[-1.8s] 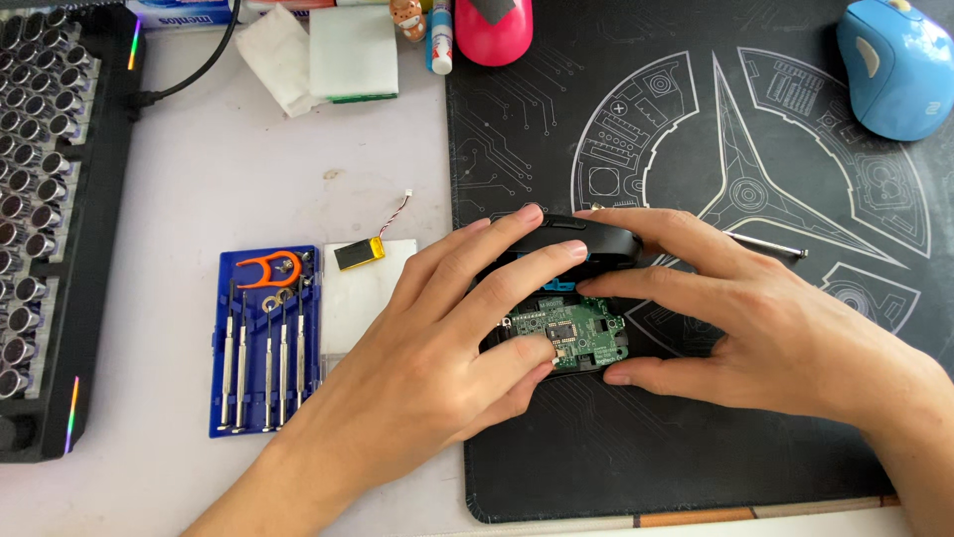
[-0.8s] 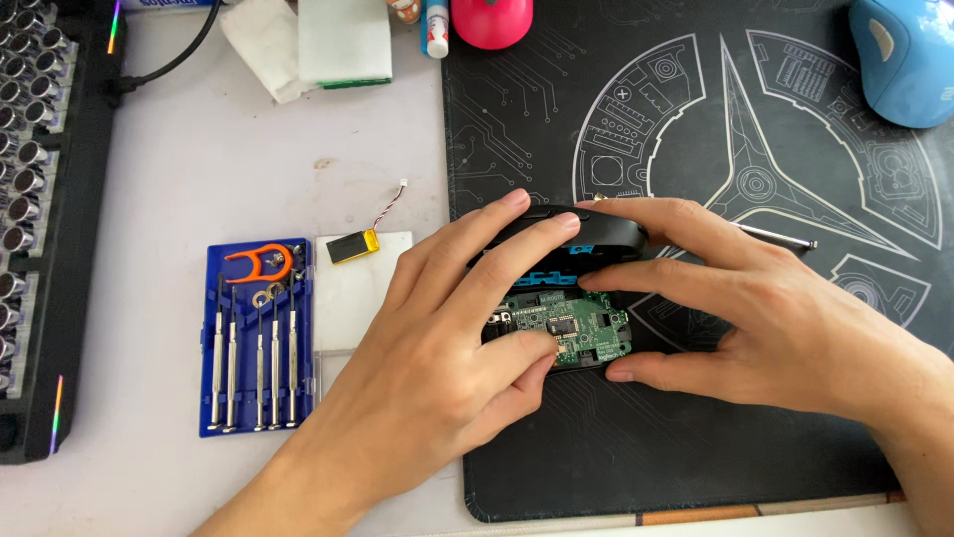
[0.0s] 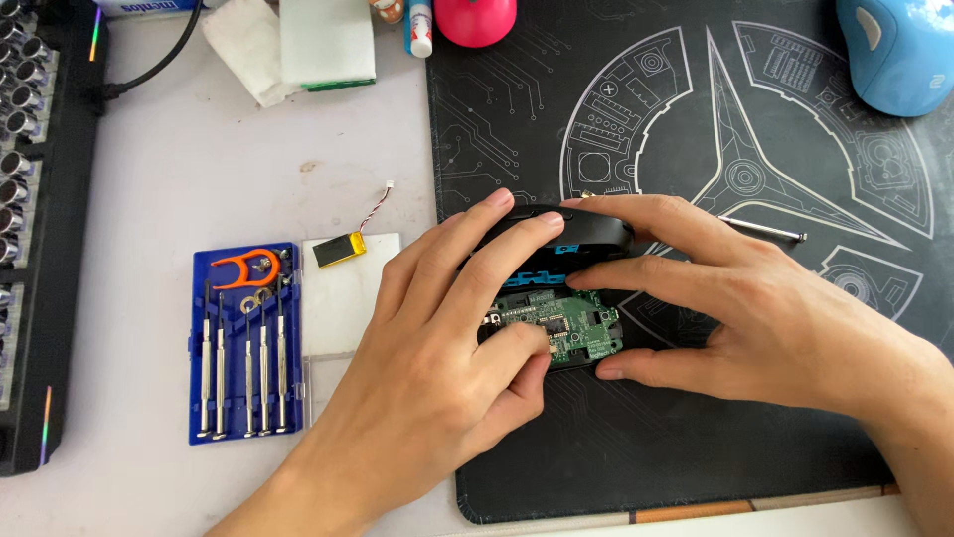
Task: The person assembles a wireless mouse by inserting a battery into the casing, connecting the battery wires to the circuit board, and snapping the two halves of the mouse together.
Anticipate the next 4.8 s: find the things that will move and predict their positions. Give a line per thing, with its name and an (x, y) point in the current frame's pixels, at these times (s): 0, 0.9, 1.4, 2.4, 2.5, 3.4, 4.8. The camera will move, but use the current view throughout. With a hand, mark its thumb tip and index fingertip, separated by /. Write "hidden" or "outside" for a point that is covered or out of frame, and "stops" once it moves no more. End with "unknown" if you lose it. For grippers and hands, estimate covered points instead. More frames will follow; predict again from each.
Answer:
left hand: (543, 337)/(516, 352) (562, 348)/(561, 363) (552, 356)/(554, 368) (532, 356)/(527, 367) (528, 355)/(523, 371) (552, 367)/(539, 373) (538, 348)/(531, 359)
right hand: (609, 370)/(578, 284) (607, 368)/(585, 301) stops

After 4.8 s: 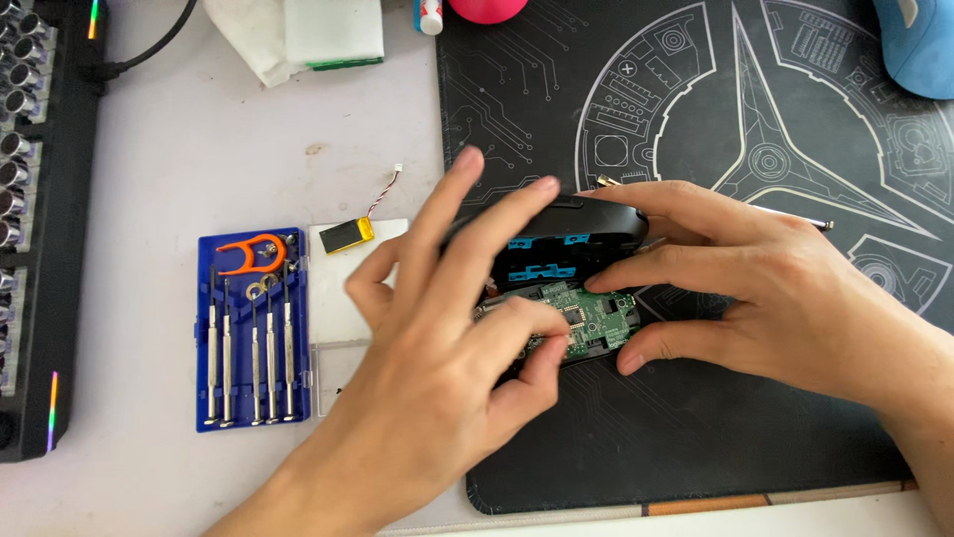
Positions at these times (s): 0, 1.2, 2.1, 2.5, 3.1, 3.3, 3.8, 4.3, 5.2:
left hand: (556, 336)/(548, 348) (564, 345)/(549, 368) (559, 341)/(555, 352) (556, 346)/(553, 358) (543, 349)/(530, 383) (546, 350)/(532, 388) (545, 357)/(550, 359) (545, 364)/(538, 373) (551, 360)/(550, 380)

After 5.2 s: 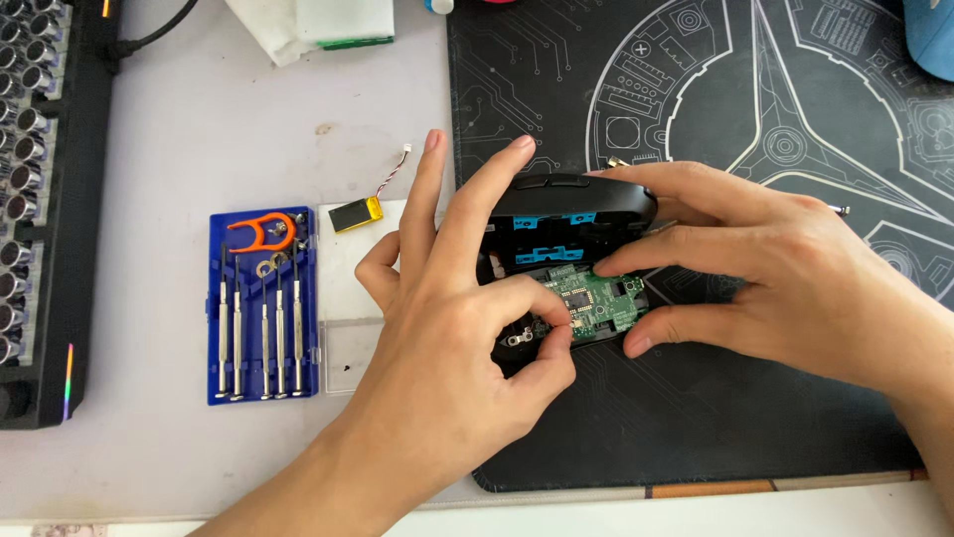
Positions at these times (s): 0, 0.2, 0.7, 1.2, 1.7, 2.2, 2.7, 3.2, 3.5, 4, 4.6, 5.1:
left hand: (559, 337)/(557, 357) (559, 339)/(559, 355) (570, 334)/(572, 349) (563, 341)/(568, 350) (569, 331)/(575, 340) (554, 333)/(571, 333) (562, 335)/(569, 330) (562, 337)/(578, 333) (565, 329)/(580, 339) (585, 335)/(590, 344) (582, 342)/(597, 345) (583, 338)/(608, 327)
right hand: (632, 339)/(613, 278) (630, 342)/(613, 277) (627, 343)/(613, 277) (630, 340)/(609, 275) (640, 346)/(618, 273) (646, 341)/(623, 271) (640, 349)/(620, 276) stops

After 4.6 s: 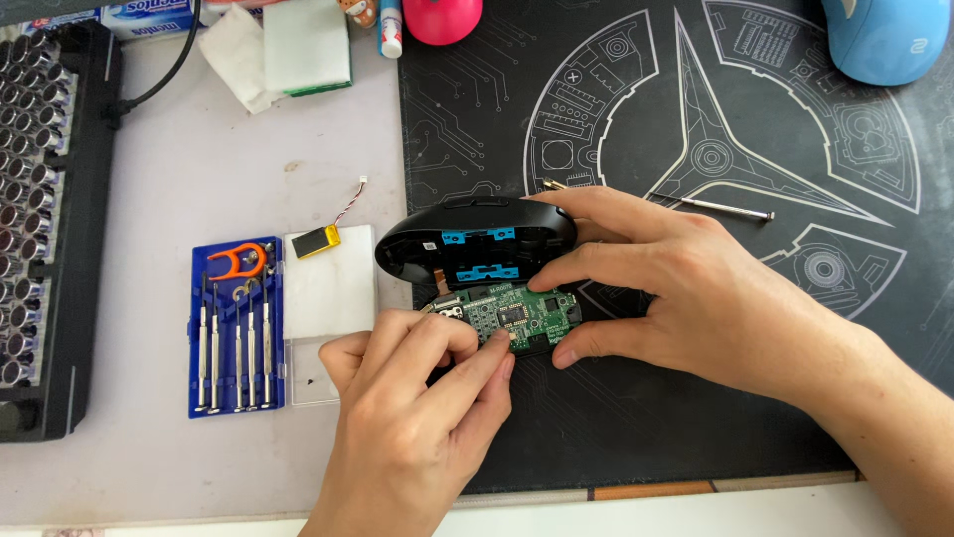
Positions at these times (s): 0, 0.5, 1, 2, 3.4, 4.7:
black mouse top shell: (477, 242) (474, 243) (471, 233) (465, 237) (456, 240) (453, 245)
mouse base with green circuit board: (499, 321) (496, 321) (488, 319) (464, 327) (456, 334) (448, 339)
gold tweezers: (555, 186) (555, 186) (555, 186) (555, 186) (527, 300) (508, 341)
left hand: (500, 348)/(509, 350) (500, 345)/(515, 334) (450, 385)/(412, 289) (442, 387)/(441, 277) (436, 387)/(446, 305) (444, 386)/(445, 318)
right hand: (556, 355)/(539, 289) (558, 356)/(537, 292) (556, 357)/(536, 286) (683, 171)/(677, 155) (506, 320)/(496, 327) (494, 342)/(487, 351)

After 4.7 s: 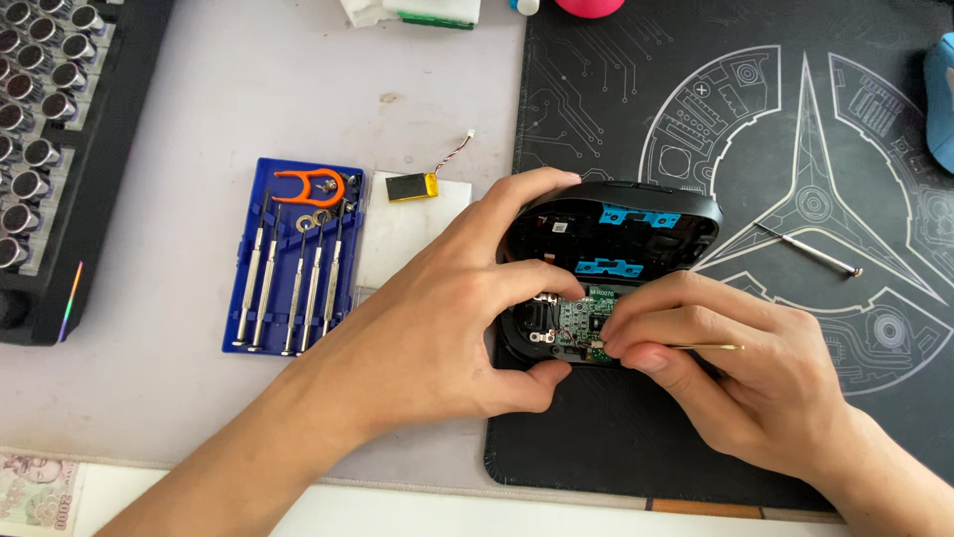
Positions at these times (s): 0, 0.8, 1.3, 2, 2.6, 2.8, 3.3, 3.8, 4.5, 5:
black mouse top shell: (611, 231) (613, 228) (622, 225) (626, 223) (595, 234) (588, 235) (589, 229) (595, 228) (611, 226) (608, 208)
mouse base with green circuit board: (578, 328) (578, 326) (586, 324) (593, 329) (593, 341) (588, 343) (591, 341) (590, 338) (591, 336) (598, 339)
gold tweezers: (674, 346) (743, 316) (881, 208) (894, 160) (435, 76) (410, 96) (411, 79) (775, 88) (779, 224) (826, 242)
small black and yellow battery with wires: (411, 186) (411, 186) (411, 186) (411, 186) (411, 186) (411, 186) (400, 184) (611, 197) (621, 268) (654, 283)
left hand: (565, 377)/(578, 306) (564, 378)/(582, 306) (566, 377)/(579, 276) (570, 393)/(614, 166) (531, 409)/(580, 189) (528, 404)/(576, 188) (536, 404)/(573, 181) (549, 404)/(574, 174) (554, 403)/(593, 170) (579, 287)/(584, 155)
right hand: (641, 343)/(620, 349) (728, 311)/(672, 329) (889, 177)/(808, 231) (827, 182)/(785, 140) (451, 109)/(440, 108) (423, 123)/(426, 140) (426, 120)/(428, 134) (764, 108)/(718, 124) (748, 244)/(707, 243) (793, 265)/(755, 250)

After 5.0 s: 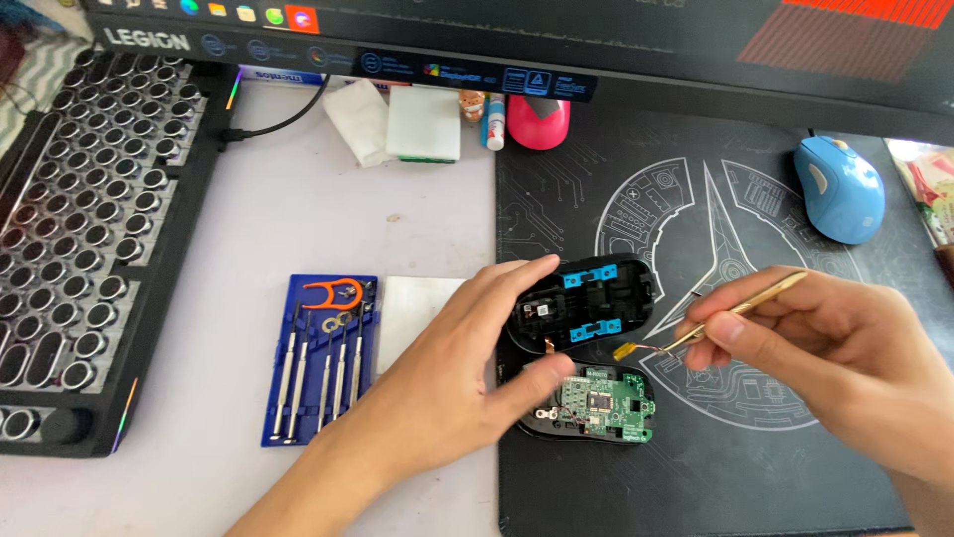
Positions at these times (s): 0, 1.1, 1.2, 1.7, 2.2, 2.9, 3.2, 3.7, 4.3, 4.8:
black mouse top shell: (578, 301) (584, 294) (586, 294) (589, 305) (596, 301) (595, 304) (592, 303) (593, 307) stops
gold tweezers: (733, 312) (660, 267) (660, 268) (663, 277) (669, 279) (729, 280) (690, 300) (671, 293) (706, 290) (680, 325)
small black and yellow battery with wires: (625, 351) (575, 310) (574, 310) (573, 314) (575, 307) (573, 307) (569, 303) (571, 306) (574, 305) (576, 313)
left hand: (566, 362)/(555, 263) (543, 320)/(559, 248) (543, 324)/(561, 249) (551, 338)/(579, 270) (597, 319)/(600, 261) (589, 316)/(596, 259) (586, 313)/(599, 261) (587, 315)/(595, 261) (590, 310)/(621, 257) (583, 313)/(625, 262)
right hand: (720, 329)/(693, 319) (656, 273)/(634, 271) (653, 272)/(633, 273) (648, 280)/(627, 282) (659, 285)/(630, 279) (706, 288)/(679, 268) (665, 312)/(639, 288) (647, 301)/(675, 337) (676, 297)/(655, 292) (655, 336)/(630, 325)

